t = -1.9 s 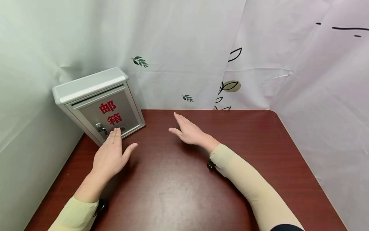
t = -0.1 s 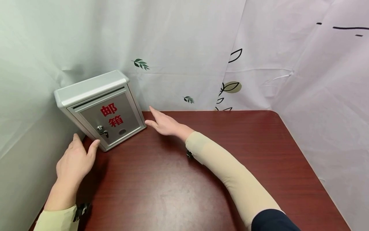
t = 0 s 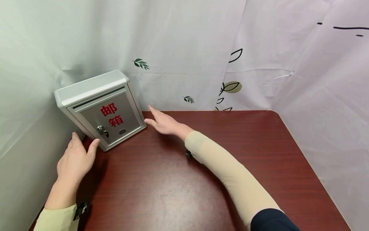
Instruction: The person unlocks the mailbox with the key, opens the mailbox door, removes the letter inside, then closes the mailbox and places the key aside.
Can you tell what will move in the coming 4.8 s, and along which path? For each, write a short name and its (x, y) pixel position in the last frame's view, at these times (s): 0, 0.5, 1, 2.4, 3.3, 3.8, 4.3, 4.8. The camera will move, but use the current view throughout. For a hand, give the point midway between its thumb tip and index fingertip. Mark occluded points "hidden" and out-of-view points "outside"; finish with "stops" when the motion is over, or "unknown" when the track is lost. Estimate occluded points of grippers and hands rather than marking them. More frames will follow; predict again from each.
silver metal mailbox: (103, 110) (103, 110) (102, 110) (104, 112) (112, 112) (123, 113) (135, 113) (148, 112)
bunch of black-headed keys: (104, 133) (104, 133) (104, 132) (104, 135) (109, 135) (119, 135) (129, 134) (140, 132)
left hand: (77, 137) (79, 132) (80, 129) (82, 131) (90, 137) (101, 133) (112, 129) (123, 125)
right hand: (143, 112) (139, 109) (134, 109) (135, 110) (142, 112) (153, 114) (164, 116) (176, 117)

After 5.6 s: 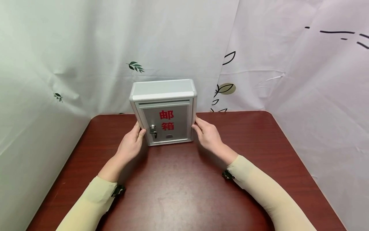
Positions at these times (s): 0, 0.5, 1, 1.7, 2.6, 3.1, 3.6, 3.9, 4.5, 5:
silver metal mailbox: (165, 113) (176, 112) (182, 111) stops
bunch of black-headed keys: (154, 132) (163, 131) (168, 130) stops
left hand: (139, 124) (149, 121) (155, 120) stops
right hand: (190, 121) (199, 121) (205, 121) (206, 122) (211, 117) (202, 121) (184, 126) (176, 126) (168, 127) (165, 129)

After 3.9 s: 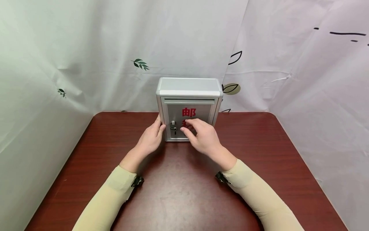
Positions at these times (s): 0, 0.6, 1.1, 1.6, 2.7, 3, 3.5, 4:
right hand: (181, 126) (173, 127) (169, 128) stops

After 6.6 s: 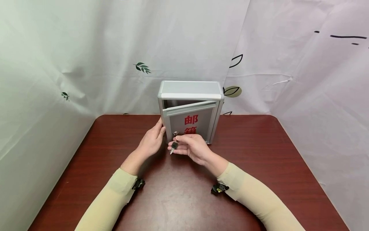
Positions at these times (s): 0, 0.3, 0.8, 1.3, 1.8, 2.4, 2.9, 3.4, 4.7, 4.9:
bunch of black-headed keys: (174, 144) (176, 148) (181, 153) (185, 157) (189, 159) (194, 163) (200, 164) (204, 166) (211, 168) (211, 168)
left hand: (161, 120) (161, 120) (162, 120) (162, 120) (162, 120) (161, 121) (161, 120) (161, 120) (158, 118) (151, 113)
right hand: (171, 141) (173, 145) (177, 150) (181, 154) (184, 157) (190, 161) (196, 164) (200, 165) (206, 166) (207, 166)

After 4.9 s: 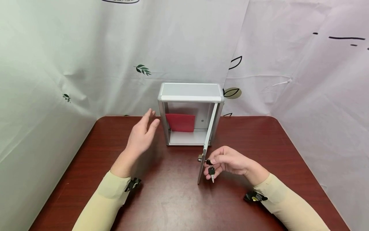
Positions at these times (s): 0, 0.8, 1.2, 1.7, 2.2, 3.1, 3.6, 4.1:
red envelope: (180, 123) (180, 123) (180, 123) (180, 123) (181, 121) (182, 116) (186, 116) (190, 121)
left hand: (151, 114) (173, 128) (175, 130) (174, 130) (175, 127) (175, 120) stops

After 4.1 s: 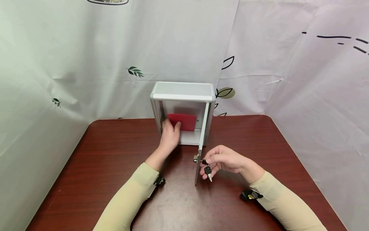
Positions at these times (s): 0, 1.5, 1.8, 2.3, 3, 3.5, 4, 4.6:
red envelope: (183, 122) (180, 123) (176, 126) (166, 130) (145, 131) (134, 131) (130, 134) (128, 138)
left hand: (171, 120) (168, 126) (164, 129) (154, 132) (133, 133) (121, 133) (116, 134) (115, 138)

